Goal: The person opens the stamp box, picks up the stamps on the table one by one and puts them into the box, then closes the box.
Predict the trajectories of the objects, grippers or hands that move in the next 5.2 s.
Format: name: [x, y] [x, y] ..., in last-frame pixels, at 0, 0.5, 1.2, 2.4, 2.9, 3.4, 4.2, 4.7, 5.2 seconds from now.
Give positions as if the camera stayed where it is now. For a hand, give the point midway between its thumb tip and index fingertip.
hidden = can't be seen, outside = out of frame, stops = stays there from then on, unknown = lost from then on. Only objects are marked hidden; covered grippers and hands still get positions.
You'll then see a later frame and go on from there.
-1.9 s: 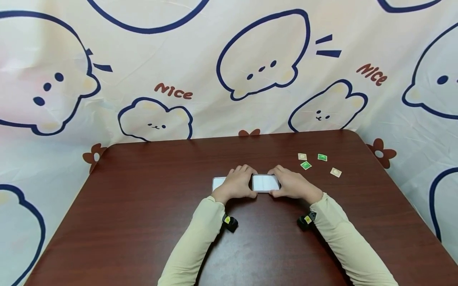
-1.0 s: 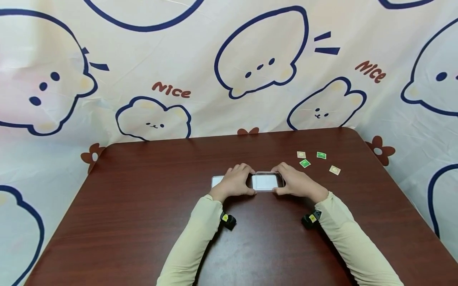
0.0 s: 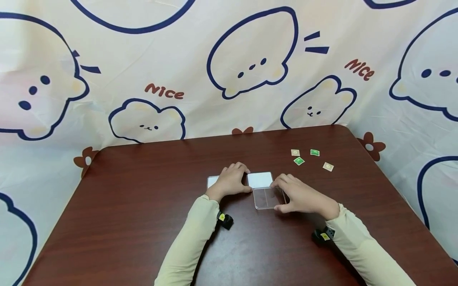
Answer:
clear plastic box lid: [269, 198] [269, 216] [267, 217] stops
left hand: [247, 181] [247, 181] [247, 181] [241, 178] [218, 179] [210, 183] stops
right hand: [269, 197] [268, 214] [267, 216] [261, 201] [245, 188] [236, 185] [227, 184] stops

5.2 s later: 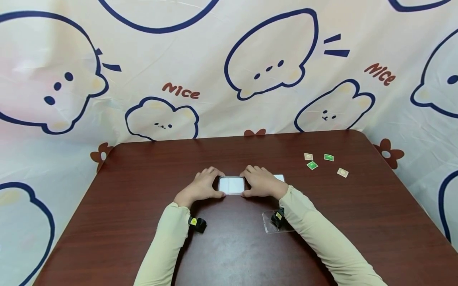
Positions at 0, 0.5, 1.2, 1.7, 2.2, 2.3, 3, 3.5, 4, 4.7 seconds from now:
clear plastic box lid: [232, 185] [232, 186] [238, 185] [236, 198] [237, 214] [237, 217] [235, 222] stops
left hand: [220, 186] [221, 186] [219, 186] [218, 186] [219, 186] [219, 186] [219, 186] [221, 184] [234, 177] [259, 177]
right hand: [236, 185] [237, 186] [243, 185] [242, 197] [244, 214] [245, 216] [241, 221] [242, 219] [260, 198] [302, 178]

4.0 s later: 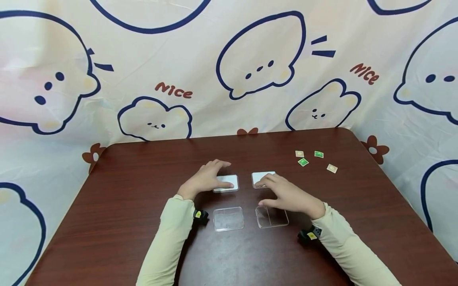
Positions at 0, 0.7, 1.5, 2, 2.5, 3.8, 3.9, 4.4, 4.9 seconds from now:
pale yellow stamp: [332, 168] [332, 168] [332, 168] [331, 168] [331, 168] [321, 168] [318, 168] [300, 168] [278, 172]
left hand: [228, 175] [252, 174] [253, 180] stops
right hand: [253, 195] [293, 174] [321, 166] [328, 166] [328, 168] [318, 169] [315, 168] [297, 168] [275, 172]

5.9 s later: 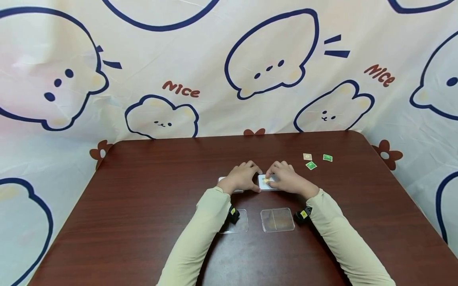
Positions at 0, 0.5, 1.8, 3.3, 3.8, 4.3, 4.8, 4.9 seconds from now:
right hand: [263, 181] [262, 182] [299, 161] [304, 156] [303, 155] [300, 157] stops

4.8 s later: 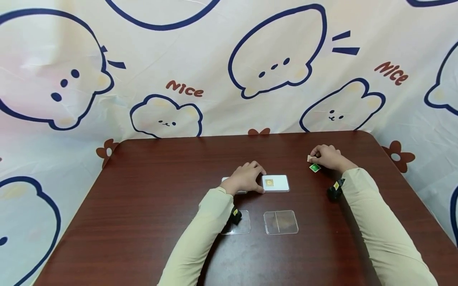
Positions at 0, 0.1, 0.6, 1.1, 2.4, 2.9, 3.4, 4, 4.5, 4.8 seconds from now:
pale yellow stamp: [311, 159] [311, 159] [309, 160] [306, 161] [283, 180] [283, 181] stops
left hand: [261, 183] [261, 183] [261, 183] [261, 183] [261, 183] [261, 183] [261, 183] [261, 183] [260, 181] [252, 179]
right hand: [306, 158] [306, 158] [305, 161] [302, 162] [277, 181] [281, 182] [281, 183] [279, 183] [280, 184] [285, 182]

